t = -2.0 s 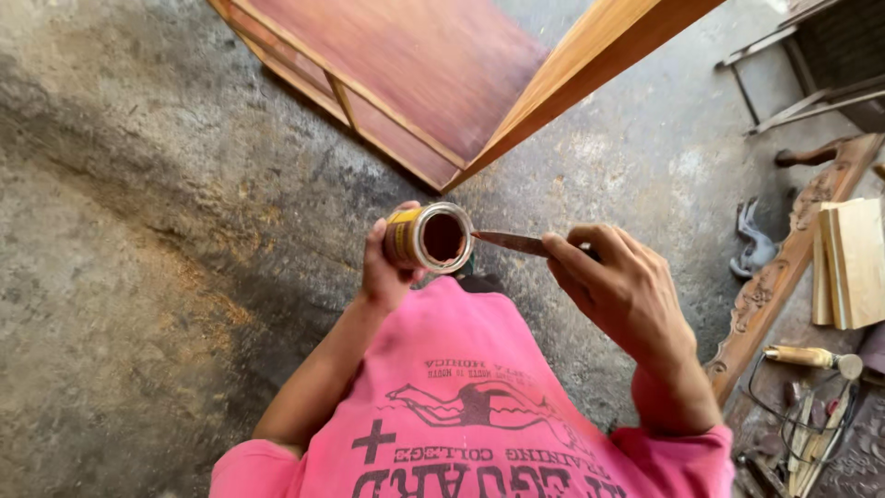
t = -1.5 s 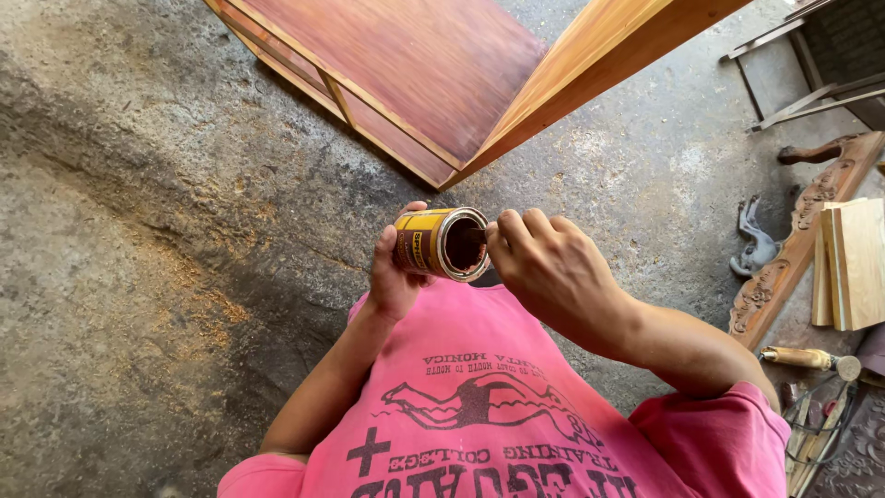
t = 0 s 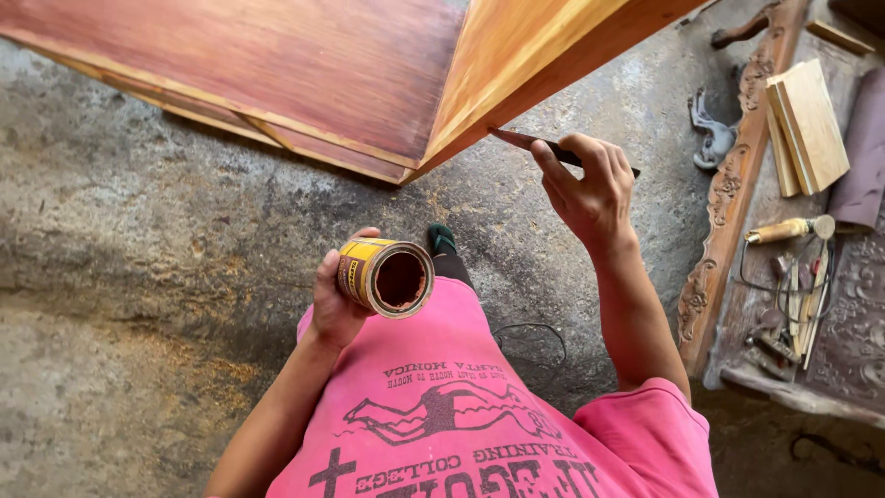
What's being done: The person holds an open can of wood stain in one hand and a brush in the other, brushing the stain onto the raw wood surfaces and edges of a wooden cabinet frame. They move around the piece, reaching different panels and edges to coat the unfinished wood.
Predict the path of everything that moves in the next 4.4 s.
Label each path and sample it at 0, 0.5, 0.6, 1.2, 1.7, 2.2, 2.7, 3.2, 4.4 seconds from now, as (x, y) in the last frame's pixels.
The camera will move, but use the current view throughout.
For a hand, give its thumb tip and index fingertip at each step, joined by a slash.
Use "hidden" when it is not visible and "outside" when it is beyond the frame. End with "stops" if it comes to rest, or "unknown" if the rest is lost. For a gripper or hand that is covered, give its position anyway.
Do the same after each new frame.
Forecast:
open yellow-labeled stain can: (386, 277) (390, 278) (387, 280) (378, 276) (379, 271) (380, 270) (367, 271) stops
black-handled applicator knife: (556, 151) (560, 166) (559, 160) (565, 160) stops
left hand: (333, 248)/(374, 231) (335, 242)/(379, 229) (334, 244)/(377, 231) (326, 244)/(369, 228) (328, 240)/(369, 224) (327, 240)/(371, 224) (317, 239)/(361, 222) (314, 240)/(361, 223) (312, 246)/(360, 228)

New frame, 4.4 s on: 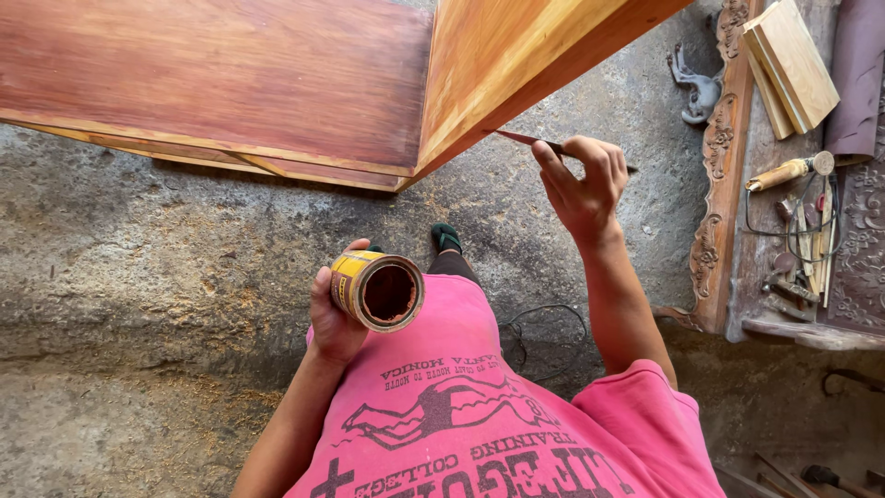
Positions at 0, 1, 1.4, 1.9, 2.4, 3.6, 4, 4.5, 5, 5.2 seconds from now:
open yellow-labeled stain can: (378, 289) (376, 286) (371, 279) (386, 267) (366, 260) (371, 260) (369, 259) (368, 258) (363, 232) (367, 225)
black-handled applicator knife: (555, 148) (546, 161) (513, 137) (554, 89) (609, 43) (626, 83) (639, 75) (627, 68) outside outside
left hand: (321, 268)/(364, 243) (323, 263)/(365, 240) (321, 258)/(363, 237) (334, 239)/(375, 220) (317, 239)/(357, 217) (323, 235)/(365, 215) (321, 236)/(363, 215) (320, 234)/(361, 214) (318, 214)/(360, 196) (321, 207)/(363, 188)
right hand: (539, 153)/(532, 143) (531, 167)/(517, 150) (525, 154)/(520, 141) (538, 96)/(534, 88) (581, 57)/(576, 51) (610, 93)/(605, 84) (607, 77)/(604, 61) (595, 67)/(591, 50) (699, 4)/outside outside

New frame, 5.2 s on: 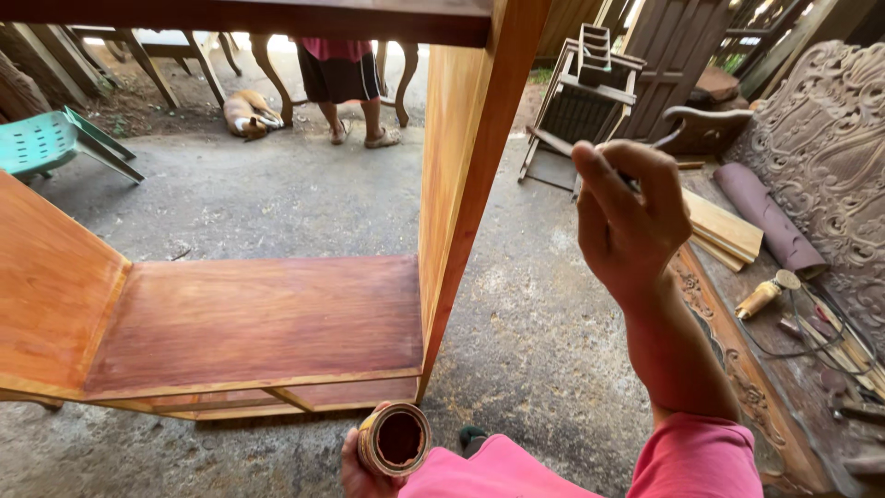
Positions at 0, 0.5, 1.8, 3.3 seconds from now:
open yellow-labeled stain can: (396, 439) (392, 432) (392, 425) (562, 366)
black-handled applicator knife: (615, 158) (604, 40) (592, 52) hidden
left hand: (350, 428)/(388, 401) (349, 408)/(388, 385) (356, 389)/(393, 372) (530, 349)/(572, 361)
right hand: (589, 168)/(580, 149) (605, 72)/(590, 34) (597, 59)/(574, 21) unknown

